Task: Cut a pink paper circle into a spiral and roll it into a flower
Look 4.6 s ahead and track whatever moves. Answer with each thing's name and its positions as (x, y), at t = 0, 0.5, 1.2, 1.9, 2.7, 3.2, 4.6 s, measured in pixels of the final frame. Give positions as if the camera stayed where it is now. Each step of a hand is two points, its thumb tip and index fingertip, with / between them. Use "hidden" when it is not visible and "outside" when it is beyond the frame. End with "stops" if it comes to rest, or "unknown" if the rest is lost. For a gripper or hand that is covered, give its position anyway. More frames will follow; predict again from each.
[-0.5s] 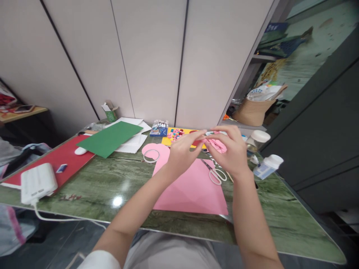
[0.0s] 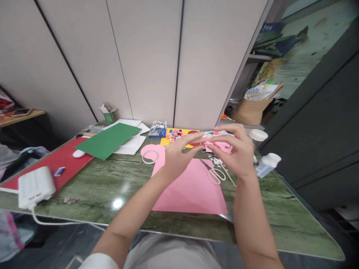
left hand: (203, 149)/(203, 134) (203, 149)/(206, 138) (200, 153)/(190, 141) (208, 149)/(193, 133) (198, 139)/(194, 134) (200, 145)/(198, 145) (203, 146)/(206, 141)

